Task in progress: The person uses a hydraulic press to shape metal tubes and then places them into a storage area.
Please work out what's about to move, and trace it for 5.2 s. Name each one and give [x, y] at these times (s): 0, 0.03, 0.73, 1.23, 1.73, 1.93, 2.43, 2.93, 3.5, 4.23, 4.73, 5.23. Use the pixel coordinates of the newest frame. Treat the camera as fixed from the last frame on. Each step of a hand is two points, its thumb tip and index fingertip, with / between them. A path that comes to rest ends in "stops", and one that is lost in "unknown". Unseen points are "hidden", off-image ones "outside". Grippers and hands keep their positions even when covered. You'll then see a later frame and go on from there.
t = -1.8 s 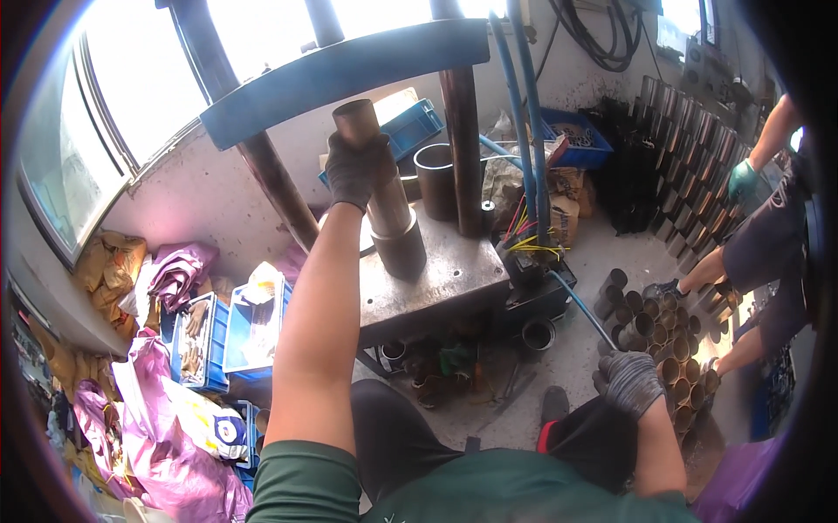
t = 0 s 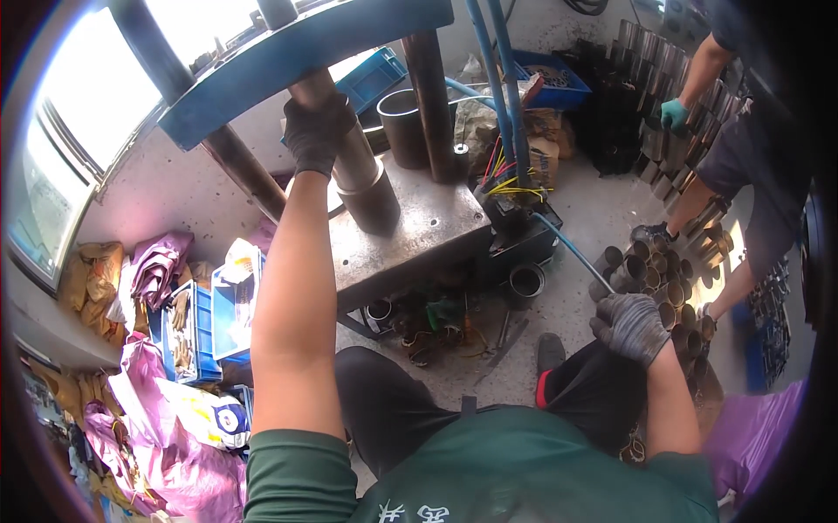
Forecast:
short thin-walled metal tube: [313, 94] [313, 93] [319, 107] [326, 115] [334, 110] [357, 106] [327, 246] [321, 243] stops
shiny steel casing with red mark: [354, 160] [354, 160] [354, 160] [354, 160] [354, 160] [354, 160] [354, 160] [342, 153] [335, 152] [316, 210] [358, 246] [418, 236]
blue press lever with ball knob: [576, 255] [576, 255] [577, 253] [580, 236] [571, 163] [567, 159] [574, 168] [575, 171] [583, 211] [587, 226] stops
left hand: [347, 101]/[308, 105] [348, 102]/[309, 105] [352, 111]/[310, 112] [353, 119]/[314, 117] [358, 119]/[322, 110] [375, 131]/[341, 97] [334, 246]/[320, 224] [360, 151]/[317, 132] [363, 132]/[329, 124] [320, 186]/[350, 153] [329, 240]/[385, 210] [468, 263]/[395, 204]
right hand: [600, 323]/[608, 320] [599, 322]/[609, 320] [594, 322]/[609, 321] [612, 285]/[605, 271] [557, 92]/[573, 91] [540, 79]/[566, 82] [571, 97]/[581, 78] [567, 95]/[583, 88] [605, 187]/[615, 170] [615, 232]/[614, 207] [503, 271]/[496, 262] [514, 245]/[505, 240]

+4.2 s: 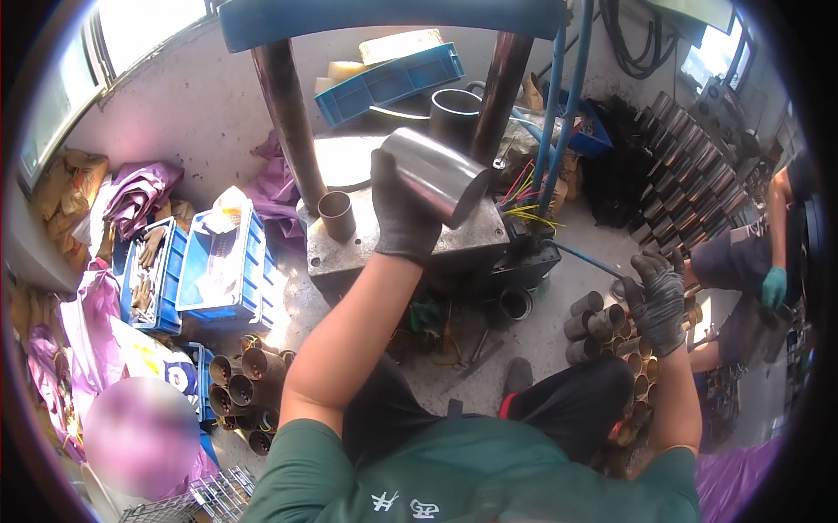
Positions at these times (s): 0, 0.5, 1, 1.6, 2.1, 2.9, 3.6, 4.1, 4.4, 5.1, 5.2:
shiny steel casing with red mark: [433, 177] [416, 226] [484, 236] [573, 310] [642, 394] [657, 384] hidden hidden hidden hidden hidden
narrow thick-walled steel sleeve: hidden [401, 152] [401, 152] [401, 152] [401, 152] [401, 152] [401, 152] [398, 150] [414, 173] [474, 218] [478, 224]
wide dark steel support cylinder: [402, 188] [402, 188] [402, 188] [402, 188] [402, 188] [402, 188] [402, 188] [400, 193] [413, 199] [439, 225] [441, 227]
left hand: [384, 153]/[418, 131] [360, 213]/[421, 200] [499, 274]/[452, 197] [501, 319]/[512, 278] [466, 326]/[482, 291] [446, 327]/[461, 289] [357, 214]/[353, 207] [367, 215]/[369, 197] [371, 193]/[373, 188] [387, 225]/[371, 206] [384, 239]/[376, 219]
right hand: [631, 279]/[636, 258] [519, 289]/[513, 279] [540, 268]/[531, 261] [570, 304]/[560, 285] [646, 405]/[644, 407] [665, 385]/[658, 386] [466, 253]/[464, 223] [376, 180]/[370, 143] [389, 211]/[393, 171] [466, 213]/[480, 190] [472, 210]/[480, 192]

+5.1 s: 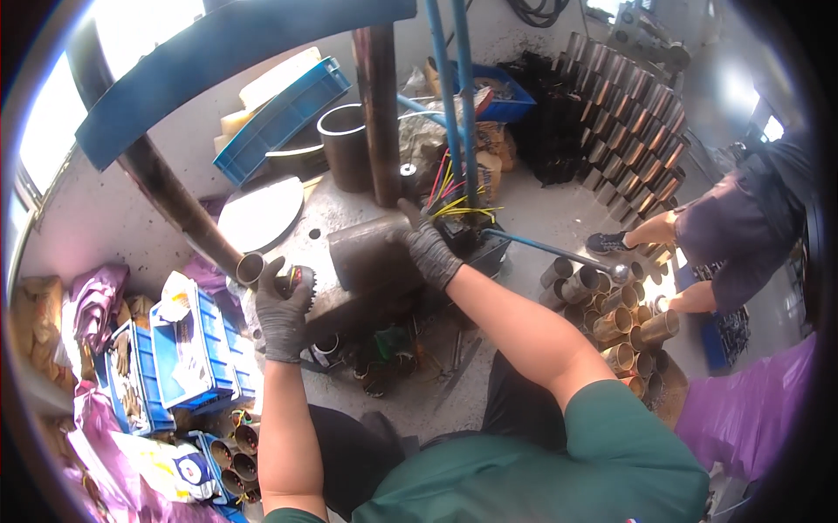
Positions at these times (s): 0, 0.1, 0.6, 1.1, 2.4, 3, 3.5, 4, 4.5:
narrow thick-walled steel sleeve: [401, 235] [407, 240] [422, 252] [468, 243] [390, 219] stops
wide dark steel support cylinder: [368, 254] [371, 255] [378, 258] [359, 250] [306, 213] stops
motor stator with coloured wires: [296, 280] [299, 296] [292, 300] [292, 300] [295, 295] [365, 301] [417, 311] [502, 298] [624, 393]
left hand: [308, 279]/[287, 263] [310, 293]/[296, 275] [374, 273]/[369, 248] [416, 249]/[404, 234] [314, 306]/[302, 293] [343, 303]/[355, 300] [383, 321]/[399, 314] [419, 320]/[430, 301] [409, 343]/[417, 327]
right hand: [388, 234]/[398, 203] [392, 230]/[399, 205] [424, 225]/[417, 219] [489, 224]/[479, 227] [424, 223]/[417, 205] [428, 270]/[423, 262] [428, 275]/[422, 299] [508, 298]/[498, 281] [630, 388]/[634, 382]

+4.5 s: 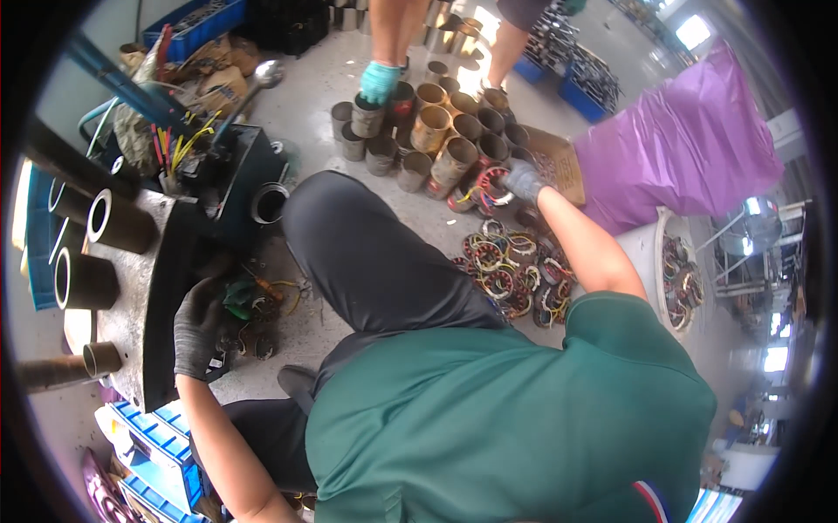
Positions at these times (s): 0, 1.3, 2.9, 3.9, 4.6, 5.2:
labelled steel motor casing with wires: hidden hidden [295, 481] hidden [99, 352] [140, 309]
left hand: [218, 304]/[215, 283] [121, 415]/[108, 407] [302, 446]/[292, 456] [207, 381]/[192, 386] [90, 376]/[82, 364] [110, 332]/[117, 304]
right hand: [495, 178]/[498, 170] [551, 224]/[553, 215] [268, 208]/[263, 208] [244, 258]/[239, 249] [168, 287]/[153, 265] [173, 310]/[156, 277]

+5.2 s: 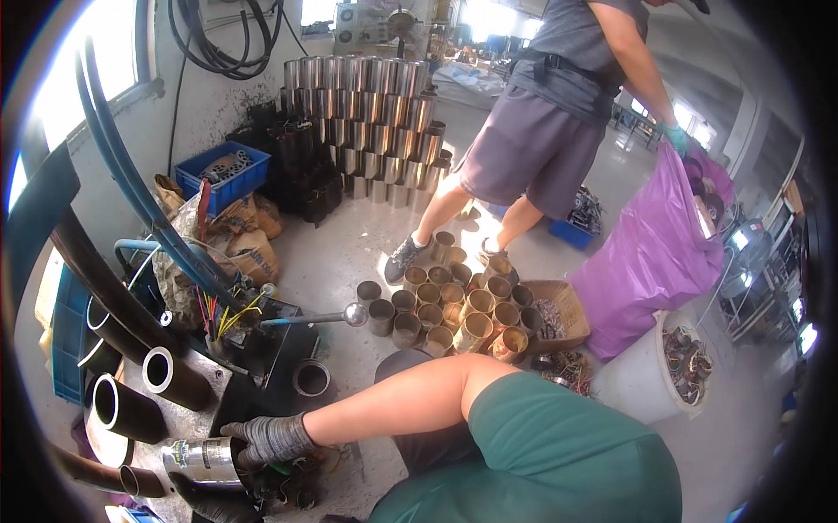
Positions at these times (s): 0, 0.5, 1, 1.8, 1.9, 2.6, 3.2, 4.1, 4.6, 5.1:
labelled steel motor casing with wires: [203, 460] [201, 460] [199, 466] [147, 465] [136, 464] [88, 392] [83, 388] [86, 391] stops
blue press lever with ball knob: [309, 319] [309, 319] [309, 319] [309, 319] [309, 319] [309, 319] [309, 319] [309, 319] [309, 319] [293, 301]
left hand: [168, 471]/[172, 447] [168, 476]/[171, 452] [163, 489]/[175, 451] [127, 487]/[121, 459] [117, 481]/[109, 454] [64, 367]/[59, 382] [95, 391]/[67, 383] [62, 386]/[46, 377] [60, 354]/[46, 341] unknown
right hand: [245, 470]/[218, 436] [243, 456]/[237, 456] [247, 442]/[248, 445] [250, 448]/[243, 444] [249, 448]/[241, 444] [249, 461]/[244, 453] [245, 468]/[237, 459] [259, 452]/[251, 441] [253, 430]/[233, 414] [274, 296]/[276, 286]

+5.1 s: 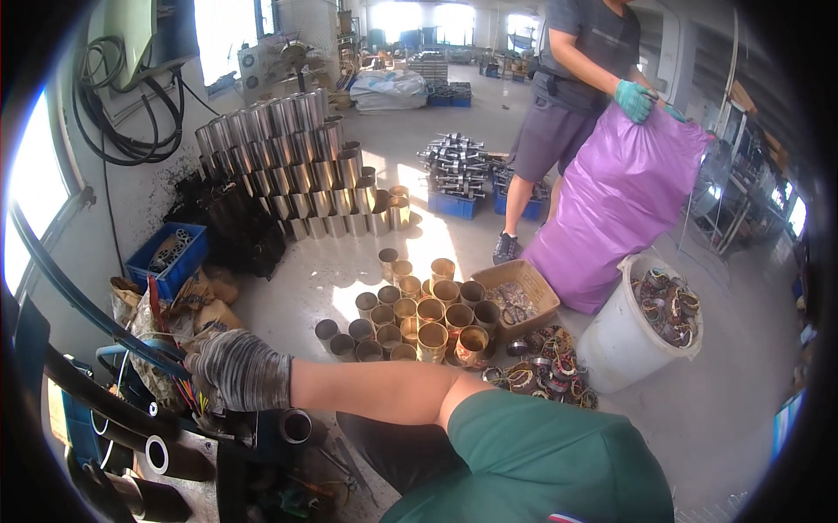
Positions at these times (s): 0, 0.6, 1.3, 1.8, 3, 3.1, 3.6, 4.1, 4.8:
narrow thick-walled steel sleeve: [178, 459] [172, 458] outside hidden hidden hidden hidden [84, 473] [84, 473]
blue press lever with ball knob: [228, 375] [204, 359] [231, 372] [233, 376] [229, 394] [226, 394] [202, 391] [202, 368] [211, 373]
right hand: [208, 378]/[209, 369] [155, 289]/[152, 282] [220, 307]/[190, 276] [244, 337]/[223, 307] [254, 405]/[247, 392] [254, 412]/[248, 399] [217, 399]/[212, 382] [141, 335]/[137, 315] [189, 353]/[192, 342]

